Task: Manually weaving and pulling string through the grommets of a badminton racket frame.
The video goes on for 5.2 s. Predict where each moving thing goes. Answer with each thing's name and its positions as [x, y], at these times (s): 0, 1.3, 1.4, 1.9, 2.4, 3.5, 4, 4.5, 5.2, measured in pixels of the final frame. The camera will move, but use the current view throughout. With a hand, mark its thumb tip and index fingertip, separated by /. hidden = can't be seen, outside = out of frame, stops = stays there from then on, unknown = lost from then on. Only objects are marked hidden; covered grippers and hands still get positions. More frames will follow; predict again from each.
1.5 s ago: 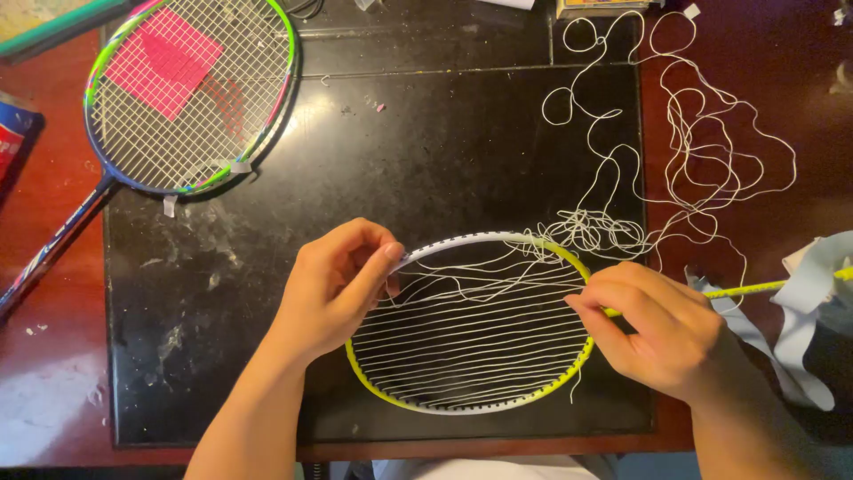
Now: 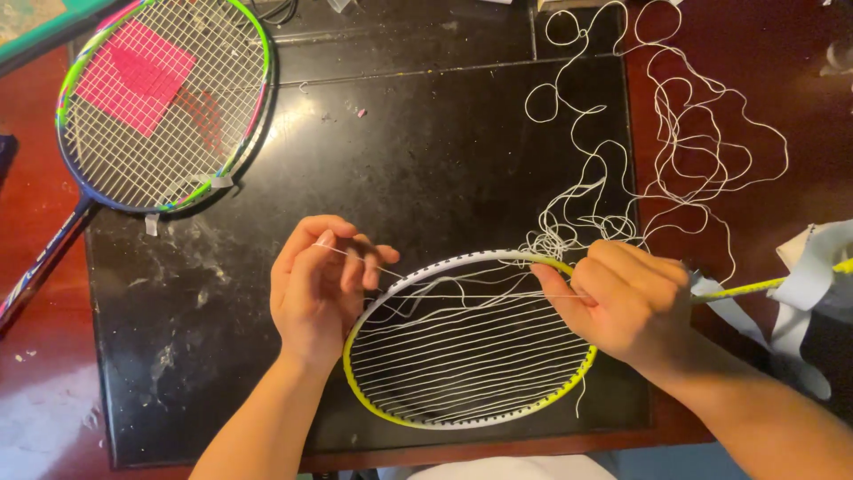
left hand: [326, 240]/[348, 233] [337, 263]/[337, 224] [359, 307]/[371, 283] [229, 228]/[251, 262] [259, 221]/[262, 246] [393, 290]/[376, 304] [396, 294]/[381, 307] [395, 299]/[382, 310] [398, 294]/[381, 292]
right hand: [542, 264]/[605, 298] [549, 281]/[578, 275] [547, 282]/[577, 275] [547, 280]/[577, 275] [545, 278]/[577, 273] [598, 251]/[604, 260] [591, 239]/[622, 228] [552, 260]/[545, 248] [570, 253]/[567, 248]

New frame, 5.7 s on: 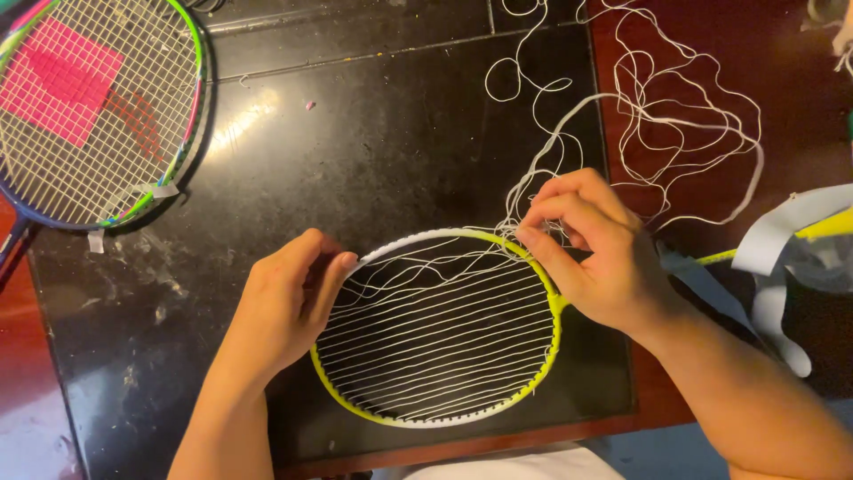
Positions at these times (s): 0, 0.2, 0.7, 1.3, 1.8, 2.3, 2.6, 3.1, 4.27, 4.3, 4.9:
long white racket string: [526, 220] [507, 219] [507, 215] [488, 199] [500, 201] [567, 176] [562, 170] [544, 174] [478, 193] stops
left hand: [353, 262]/[338, 263] [303, 231]/[289, 237] [258, 223]/[240, 210] [386, 248]/[383, 238] [464, 228]/[460, 217] [432, 195]/[426, 193] [420, 197]/[409, 184] [274, 225]/[276, 224] [232, 211]/[255, 223] [230, 215]/[256, 231] [349, 268]/[351, 255]
right hand: [524, 235]/[534, 222] [511, 245]/[523, 221] [511, 248]/[526, 226] [480, 223]/[479, 214] [509, 200]/[501, 198] [660, 118]/[645, 125] [637, 127]/[629, 138] [630, 123]/[624, 128] [377, 278]/[371, 264] [378, 279]/[374, 271] [523, 264]/[516, 272]

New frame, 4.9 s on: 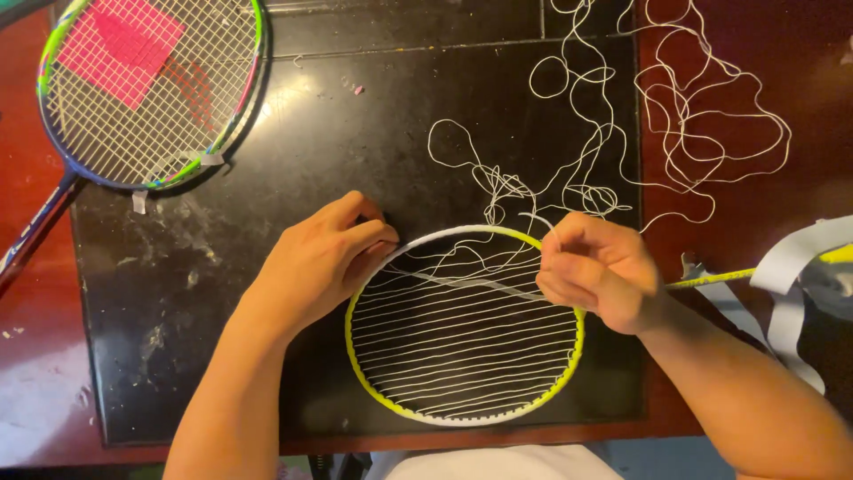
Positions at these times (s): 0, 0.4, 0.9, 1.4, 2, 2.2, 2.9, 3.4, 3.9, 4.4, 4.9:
long white racket string: [526, 193] [537, 198] [528, 201] [519, 216] [511, 226] [510, 226] [510, 223] [535, 200] stops
left hand: [388, 251]/[390, 239] [209, 212]/[198, 220] [407, 249]/[421, 216] [315, 216]/[300, 216] [371, 266]/[413, 242] [361, 269]/[402, 241] [280, 175]/[292, 190] [353, 254]/[389, 219] [381, 228]/[377, 222] [249, 209]/[271, 169] [389, 243]/[391, 230]
right hand: [561, 264]/[554, 271] [591, 219]/[580, 227] [568, 231]/[558, 238] [588, 216]/[574, 225] [577, 221]/[565, 230] [575, 223]/[563, 231] [573, 223]/[561, 231] [568, 231]/[557, 236] stops

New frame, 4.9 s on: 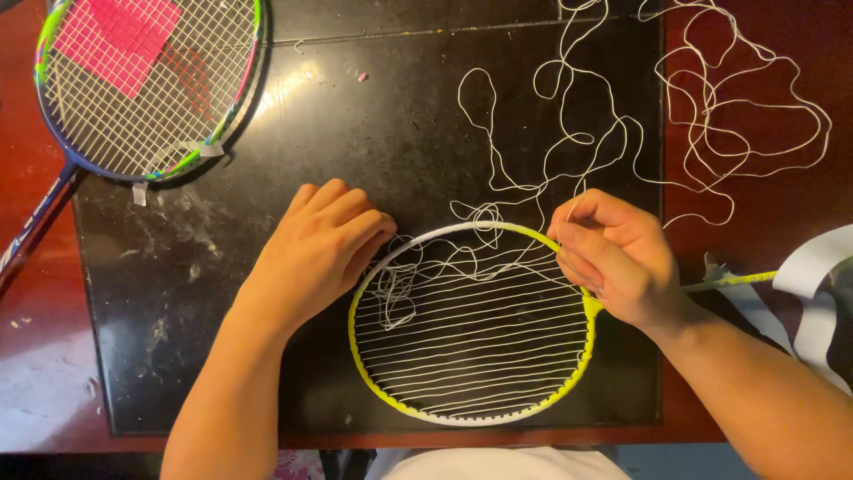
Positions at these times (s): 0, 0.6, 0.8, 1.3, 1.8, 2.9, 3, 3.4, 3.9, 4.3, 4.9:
long white racket string: [533, 193] [519, 180] [521, 180] [520, 179] [524, 175] [567, 135] [582, 134] [599, 139] [543, 182] [525, 177] [525, 176]
left hand: [387, 239]/[388, 225] [249, 225]/[253, 155] [350, 283]/[408, 242] [398, 248]/[389, 238] [370, 238]/[372, 232] [368, 244]/[369, 241] [368, 243]/[369, 241] [368, 246]/[367, 246] [219, 227]/[215, 231] [291, 213]/[299, 173] [389, 245]/[381, 236]
right hand: [570, 230]/[559, 235] [565, 232]/[555, 239] [564, 235]/[554, 242] [561, 237]/[551, 241] [562, 237]/[552, 241] [591, 202]/[573, 176] [618, 195]/[600, 167] [663, 162]/[660, 144] [575, 197]/[567, 175] [544, 224]/[532, 200] [537, 233]/[536, 215]

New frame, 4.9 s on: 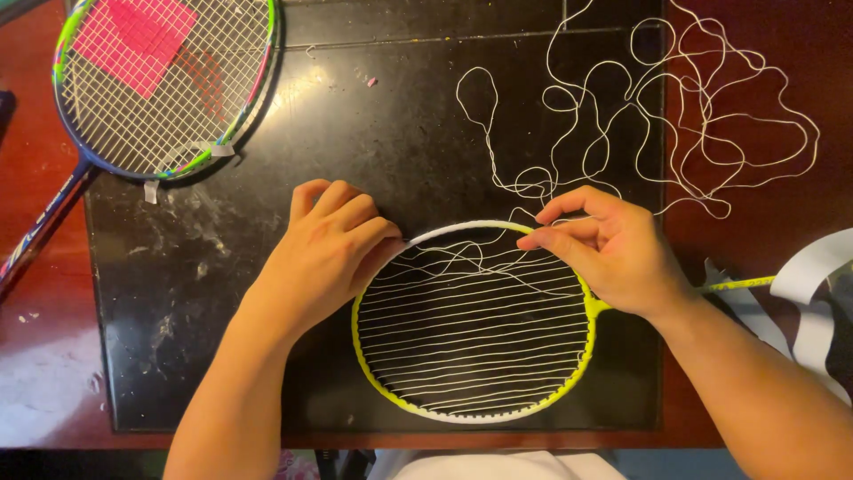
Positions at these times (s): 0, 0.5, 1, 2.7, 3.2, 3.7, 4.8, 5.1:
long white racket string: [533, 184] [522, 199] [523, 205] [533, 203] [508, 209] [500, 209] [498, 206] [507, 195]
left hand: [399, 248]/[391, 239] [138, 204]/[122, 213] [417, 254]/[441, 227] [402, 254]/[424, 225] [149, 160]/[158, 164] unknown
right hand: [543, 240]/[542, 222] [546, 242]/[550, 236] [540, 248]/[544, 242] [536, 256]/[547, 253] stops

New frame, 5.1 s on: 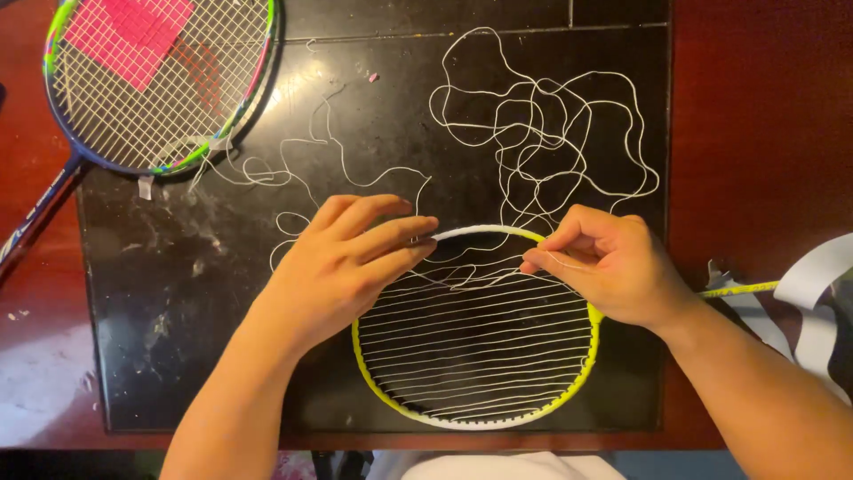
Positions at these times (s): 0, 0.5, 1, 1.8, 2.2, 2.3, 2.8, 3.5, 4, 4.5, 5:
long white racket string: [513, 193] [513, 201] [480, 222] [462, 225] [398, 244] [397, 244] [404, 238] [404, 241] [399, 244] [405, 247] [400, 222]
left hand: [397, 265]/[423, 234] [264, 176]/[259, 172] [303, 229]/[318, 197] [349, 207]/[352, 195] [57, 192]/[52, 160] [167, 198]/[167, 164] [380, 247]/[392, 224] [383, 258]/[397, 221] [381, 252]/[385, 199] [392, 279]/[384, 262] [389, 232]/[383, 178]
right hand: [539, 258]/[549, 256] [539, 260]/[550, 258] [540, 260]/[548, 258] [539, 260]/[549, 258] [534, 259]/[544, 258] [533, 259]/[543, 259] [536, 260]/[546, 259] [537, 261]/[547, 260] [537, 261]/[547, 259] [533, 257]/[538, 249] [531, 258]/[517, 231]

